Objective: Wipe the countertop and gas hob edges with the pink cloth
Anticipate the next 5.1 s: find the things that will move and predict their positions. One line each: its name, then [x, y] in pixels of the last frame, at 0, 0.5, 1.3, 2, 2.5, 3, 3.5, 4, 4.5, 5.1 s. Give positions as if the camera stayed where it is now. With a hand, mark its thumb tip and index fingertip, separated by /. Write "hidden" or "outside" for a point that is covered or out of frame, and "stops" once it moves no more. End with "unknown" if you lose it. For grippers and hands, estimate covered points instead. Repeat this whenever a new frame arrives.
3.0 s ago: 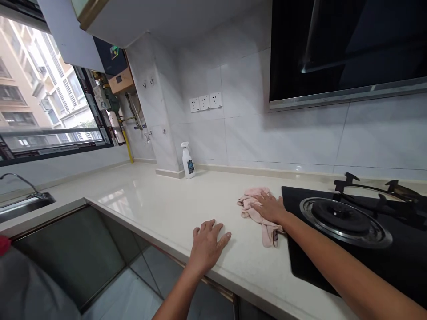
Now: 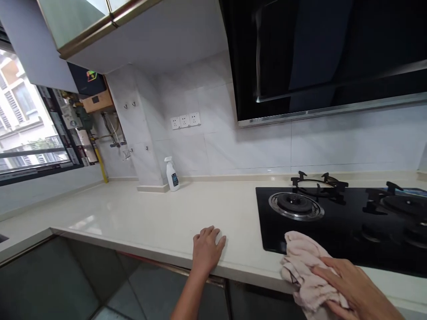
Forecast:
pink cloth: [311, 276] [241, 260] [365, 285] [312, 272] [333, 285] [310, 278] [289, 271] [406, 285] [325, 259] [271, 240]
left hand: [221, 237]/[220, 232] [221, 236]/[219, 230] [218, 232]/[216, 228] [266, 243]/[264, 241] [261, 242]/[260, 239] [261, 244]/[259, 237] [260, 241]/[258, 237] [264, 244]/[259, 238] [266, 242]/[262, 236] [257, 236]/[246, 222]
right hand: [323, 292]/[308, 271] [235, 281]/[233, 257] [382, 303]/[364, 276] [310, 295]/[307, 273] [349, 302]/[323, 272] unknown

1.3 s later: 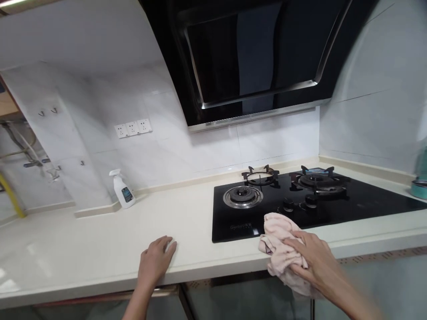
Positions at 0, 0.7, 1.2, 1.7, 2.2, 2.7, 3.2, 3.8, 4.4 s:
pink cloth: [285, 252] [251, 255] [263, 260] [247, 260] [231, 260] [304, 242] [261, 240] [223, 236] [228, 265]
left hand: [172, 244]/[172, 241] [214, 241]/[215, 239] [211, 241]/[212, 238] [211, 243]/[211, 237] [210, 241]/[211, 237] [213, 242]/[212, 237] [214, 240]/[213, 235] [207, 236]/[200, 226] [206, 237]/[207, 232]
right hand: [295, 262]/[284, 245] [250, 276]/[247, 257] [274, 270]/[256, 252] unknown

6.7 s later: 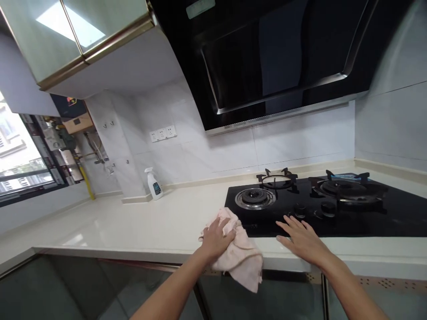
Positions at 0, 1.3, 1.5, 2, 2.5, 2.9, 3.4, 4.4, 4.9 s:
pink cloth: [236, 249] [234, 229] [235, 248] [230, 245] [259, 229] [272, 246] [282, 243] [234, 240] [222, 249]
left hand: [232, 232]/[228, 220] [235, 211]/[230, 205] [234, 228]/[229, 217] [236, 223]/[231, 215] [260, 207]/[253, 202] [278, 230]/[273, 218] [293, 227]/[288, 213] [235, 222]/[229, 213] [221, 235]/[215, 225]
right hand: [278, 237]/[277, 223] [280, 238]/[279, 225] [280, 239]/[280, 225] [278, 238]/[279, 225] [278, 232]/[279, 215] [283, 233]/[279, 223] [286, 227]/[286, 213] [288, 236]/[286, 223] [293, 244]/[281, 237]

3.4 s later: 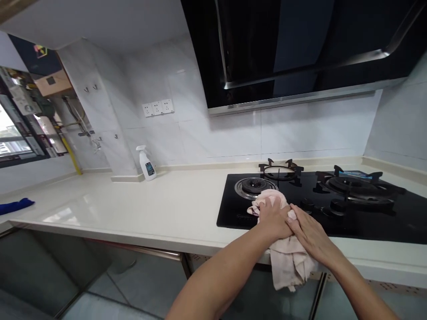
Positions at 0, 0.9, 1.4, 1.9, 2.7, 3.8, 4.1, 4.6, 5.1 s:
pink cloth: [283, 236] [231, 230] [218, 238] [249, 245] [231, 244] [291, 256] [289, 256] [276, 252] [268, 252]
left hand: [297, 222]/[292, 206] [234, 212]/[228, 201] [218, 224]/[212, 212] [260, 243]/[249, 222] [233, 248]/[224, 226] [315, 269]/[299, 246] [297, 258]/[287, 228] [276, 261]/[277, 227] [238, 222]/[235, 211]
right hand: [290, 221]/[289, 206] [288, 229]/[287, 215] [292, 237]/[280, 229] [289, 233]/[285, 217] [293, 226]/[286, 216] [293, 224]/[285, 218] [298, 218]/[288, 216] [273, 245]/[271, 228] [254, 216]/[257, 216]

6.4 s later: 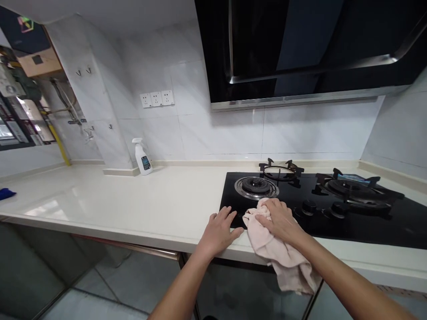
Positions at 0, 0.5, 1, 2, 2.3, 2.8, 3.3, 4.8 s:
pink cloth: [277, 244] [257, 224] [300, 239] [306, 246] [262, 242] [315, 251] [322, 255] [261, 251]
left hand: [241, 229]/[237, 213] [240, 228]/[238, 214] [239, 226]/[235, 211] [238, 225]/[234, 210] [233, 224]/[233, 210] [237, 224]/[233, 210] [239, 223]/[235, 211] [234, 221]/[234, 212]
right hand: [260, 215]/[262, 208] [242, 200]/[248, 195] [287, 216]/[287, 211] [299, 225]/[303, 219] [254, 231]/[256, 216] [313, 236]/[312, 223] [321, 239]/[325, 231] [258, 237]/[261, 231]

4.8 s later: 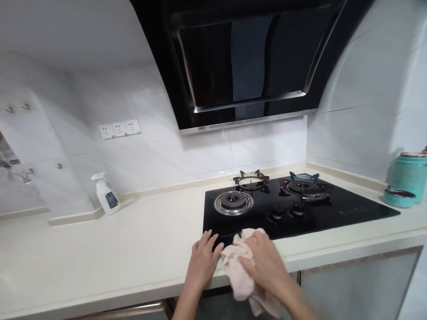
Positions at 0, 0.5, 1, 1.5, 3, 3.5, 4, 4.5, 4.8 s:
pink cloth: [248, 269] [257, 267] [248, 267] [237, 269] [158, 292] [215, 285] [244, 280] [225, 282] [184, 296]
left hand: [219, 245]/[218, 236] [218, 247]/[217, 237] [220, 244]/[218, 235] [218, 244]/[217, 235] [149, 273]/[148, 265] [213, 270]/[209, 259] [259, 279]/[247, 262] [226, 294]/[220, 264] [183, 290]/[177, 265]
right hand: [243, 256]/[245, 248] [253, 254]/[254, 246] [242, 252]/[244, 242] [246, 241]/[243, 235] [252, 243]/[250, 231] stops

